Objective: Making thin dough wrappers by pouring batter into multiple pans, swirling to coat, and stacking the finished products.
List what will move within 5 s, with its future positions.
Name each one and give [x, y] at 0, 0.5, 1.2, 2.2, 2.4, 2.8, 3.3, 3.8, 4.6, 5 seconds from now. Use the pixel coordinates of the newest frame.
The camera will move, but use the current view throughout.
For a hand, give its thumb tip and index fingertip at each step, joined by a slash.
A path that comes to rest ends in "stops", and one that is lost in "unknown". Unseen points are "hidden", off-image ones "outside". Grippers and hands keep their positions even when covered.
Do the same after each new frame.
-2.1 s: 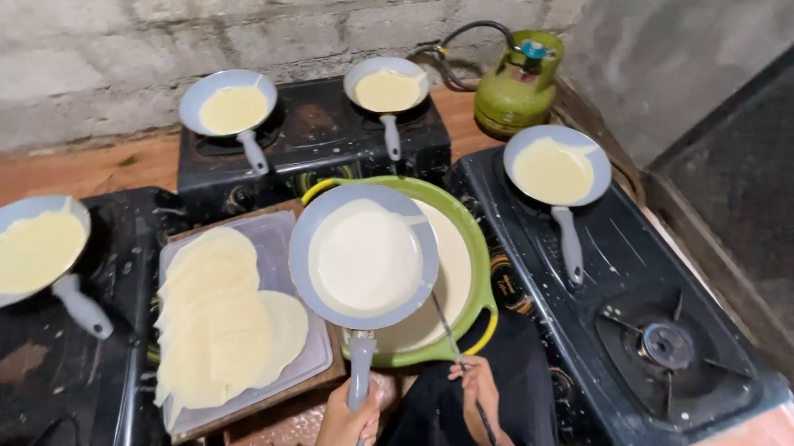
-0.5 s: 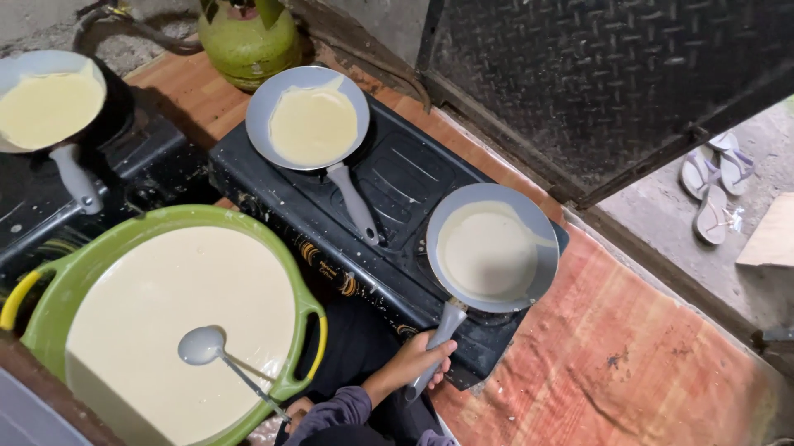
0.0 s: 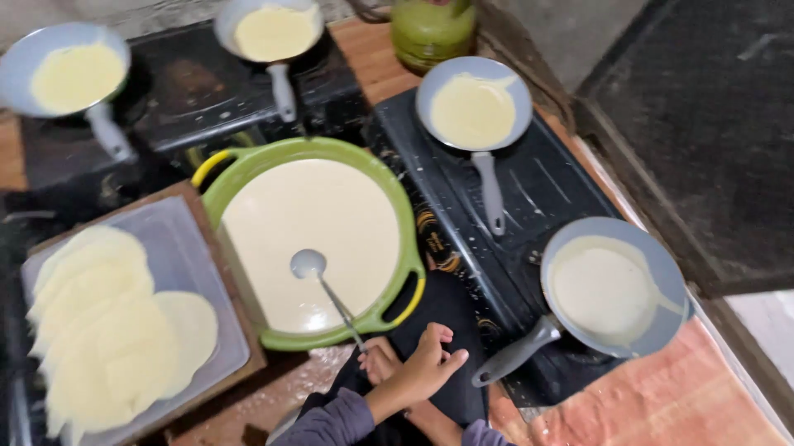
long-handled metal ladle: hidden [326, 255] [239, 258] [269, 276] [292, 253] [307, 298] [281, 293] [302, 335] [315, 294] [308, 303]
left hand: [463, 358]/[450, 341] outside outside [280, 444]/outside [278, 444]/outside [273, 438]/outside [274, 438]/outside [272, 437]/[286, 444] stops

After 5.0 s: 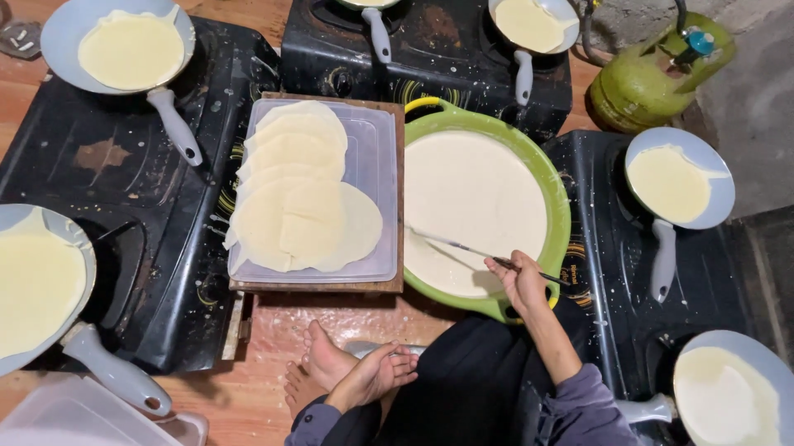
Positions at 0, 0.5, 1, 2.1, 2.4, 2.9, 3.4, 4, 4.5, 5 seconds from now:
long-handled metal ladle: [471, 250] [480, 246] [491, 232] [499, 237] [477, 280] [517, 227] [488, 281] [536, 229] [486, 284] [523, 220]
right hand: [513, 260]/[515, 265] [486, 267]/[479, 274] [491, 273]/[488, 272] [488, 273]/[495, 276] [483, 286]/[486, 307] [513, 253]/[519, 263] [494, 280]/[497, 308] [525, 258]/[534, 270] [491, 281]/[496, 304] [521, 245]/[521, 253]

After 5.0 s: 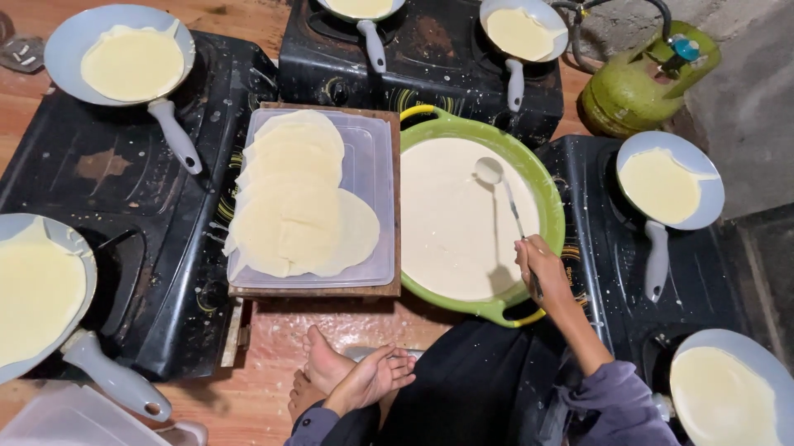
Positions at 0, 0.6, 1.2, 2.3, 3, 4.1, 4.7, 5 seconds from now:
long-handled metal ladle: [517, 223] [471, 245] [490, 227] [485, 231] [572, 163] [493, 249] [533, 200] [558, 187]
right hand: [517, 247]/[516, 255] [469, 259]/[478, 273] [516, 235]/[509, 262] [539, 229]/[531, 256] [655, 206]/[621, 234] [545, 239]/[540, 268] [596, 231]/[572, 254] [625, 241]/[593, 259]

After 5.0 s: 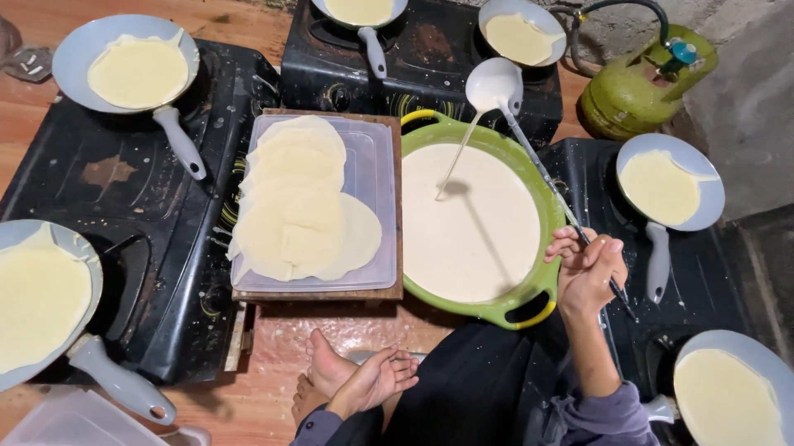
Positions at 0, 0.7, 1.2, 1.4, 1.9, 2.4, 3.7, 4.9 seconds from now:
long-handled metal ladle: [553, 188] [571, 189] [568, 191] [567, 189] [546, 201] [503, 245] [597, 225] [523, 267]
right hand: [621, 242]/[589, 259] [644, 249]/[604, 267] [637, 249]/[598, 267] [635, 251]/[596, 267] [582, 251]/[556, 264] [520, 261]/[515, 289] [654, 260]/[625, 278] [574, 267]/[566, 292]

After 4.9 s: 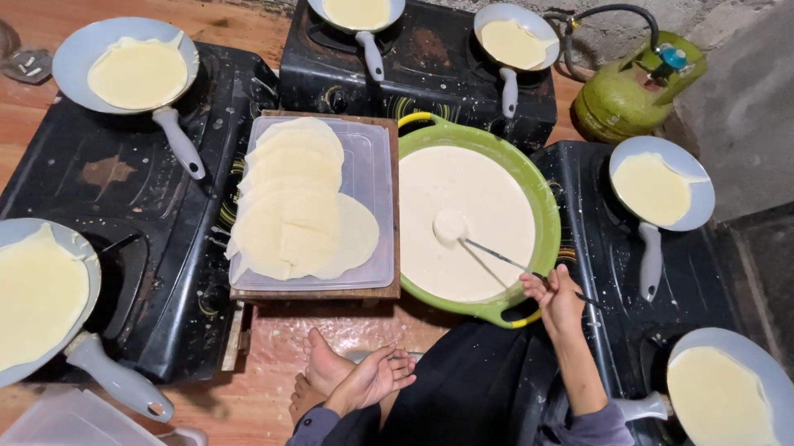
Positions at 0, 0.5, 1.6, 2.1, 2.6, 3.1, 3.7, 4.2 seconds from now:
long-handled metal ladle: [515, 264] [540, 220] [548, 214] [547, 217] [543, 221] [540, 221] [537, 223] [531, 226]
right hand: [565, 263]/[558, 288] [603, 248]/[584, 273] [620, 254]/[590, 280] [617, 257]/[587, 283] [611, 258]/[584, 284] [606, 260]/[579, 285] [600, 261]/[573, 284] [578, 260]/[557, 285]

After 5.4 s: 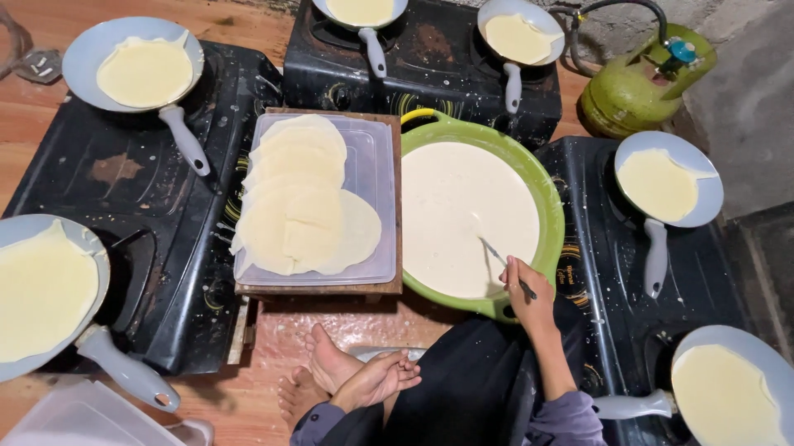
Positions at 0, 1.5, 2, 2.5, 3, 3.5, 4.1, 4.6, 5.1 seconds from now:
long-handled metal ladle: [494, 253] [512, 284] [508, 289] [415, 274] [409, 279] [402, 277] [405, 269] stops
left hand: [406, 351]/[407, 361] [406, 363]/[412, 370] [400, 358]/[405, 362] [400, 348]/[405, 352] [394, 345]/[400, 350] [390, 341]/[398, 349] [385, 339]/[391, 345] stops
right hand: [510, 261]/[505, 286] [533, 277]/[533, 286] [521, 296]/[536, 288] [433, 277]/[435, 272] [422, 280]/[420, 271] [423, 283]/[418, 271] [529, 363]/[524, 353] [643, 412]/[615, 403] [656, 443]/outside

